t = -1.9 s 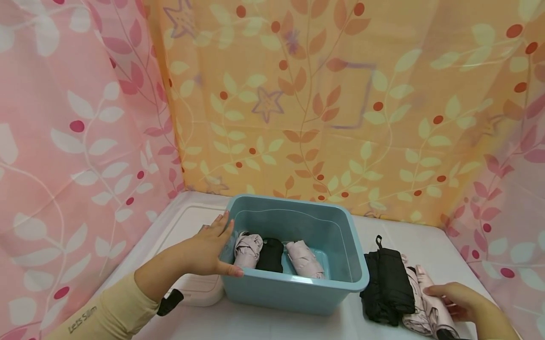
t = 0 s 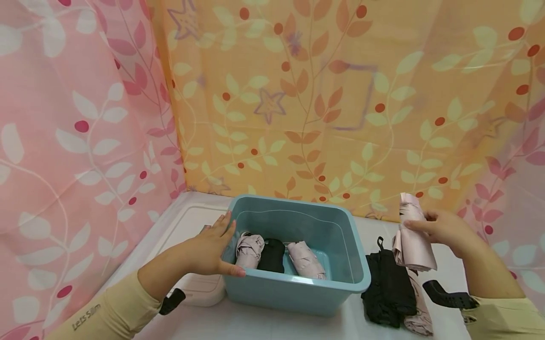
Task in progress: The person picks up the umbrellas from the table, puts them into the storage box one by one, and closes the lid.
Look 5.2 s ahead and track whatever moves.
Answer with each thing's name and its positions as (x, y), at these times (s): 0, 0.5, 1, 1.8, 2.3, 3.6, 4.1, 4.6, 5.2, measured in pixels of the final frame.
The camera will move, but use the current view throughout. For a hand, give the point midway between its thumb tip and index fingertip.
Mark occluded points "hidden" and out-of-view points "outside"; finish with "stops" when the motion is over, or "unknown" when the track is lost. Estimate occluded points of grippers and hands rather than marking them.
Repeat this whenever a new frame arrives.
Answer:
smooth pale pink folded umbrella: (415, 233) (363, 209) (312, 216) (294, 227) (291, 244) (288, 256) stops
right hand: (411, 223) (360, 200) (306, 206) (285, 217) (289, 225) (326, 205) (372, 211) (400, 239) (400, 269)

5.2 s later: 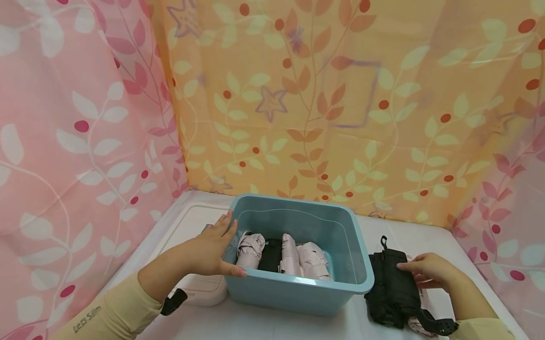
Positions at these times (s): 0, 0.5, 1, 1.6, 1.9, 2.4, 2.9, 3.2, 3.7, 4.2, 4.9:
compact black umbrella with wrist loop: (399, 280) (399, 281) (398, 282) (397, 274) (397, 248) (372, 211) (328, 218) (319, 225) (299, 255) stops
right hand: (404, 269) (401, 270) (398, 268) (395, 264) (395, 236) (365, 198) (323, 201) (313, 208) (311, 214) (312, 218) (333, 213)

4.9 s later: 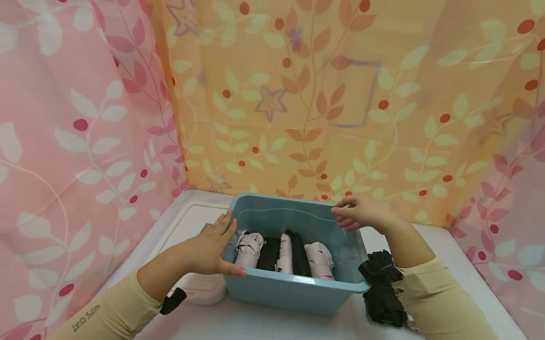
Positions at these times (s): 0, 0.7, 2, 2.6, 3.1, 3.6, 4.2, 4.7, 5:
crinkled pink umbrella with black trim: (418, 300) (418, 300) (407, 294) (412, 274) (380, 212) (312, 214) (274, 225) (259, 228) hidden
right hand: (332, 212) (388, 230) (403, 288) (412, 268) (378, 203) (307, 202) (269, 215) (256, 219) unknown

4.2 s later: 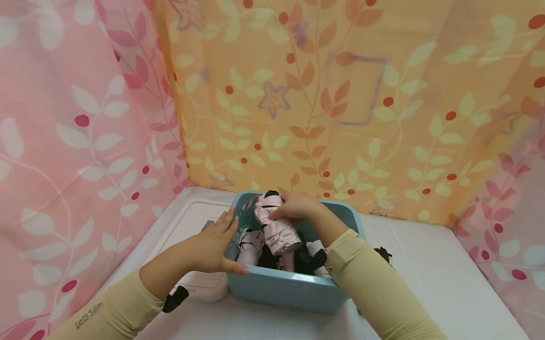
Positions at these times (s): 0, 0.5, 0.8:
crinkled pink umbrella with black trim: (277, 224) (262, 227) hidden
right hand: (272, 213) (258, 217) unknown

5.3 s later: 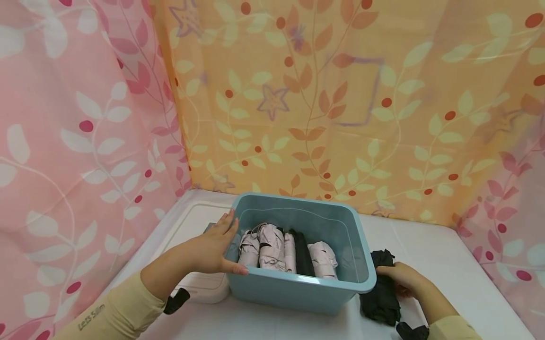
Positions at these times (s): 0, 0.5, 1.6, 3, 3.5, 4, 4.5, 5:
bulky black folded umbrella: (381, 288) (403, 295) (403, 295) (404, 219) (341, 213) (308, 224) (301, 233) (299, 239)
right hand: (383, 273) (403, 278) (402, 279) (404, 202) (337, 196) (303, 209) (295, 218) (293, 222)

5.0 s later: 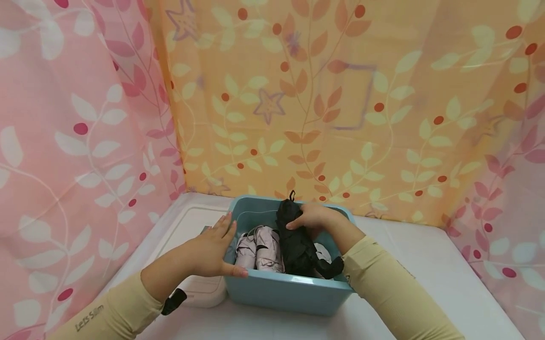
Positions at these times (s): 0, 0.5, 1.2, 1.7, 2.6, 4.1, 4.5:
right hand: (290, 224) (300, 212) (319, 204) (355, 218) (347, 256) (347, 255) unknown

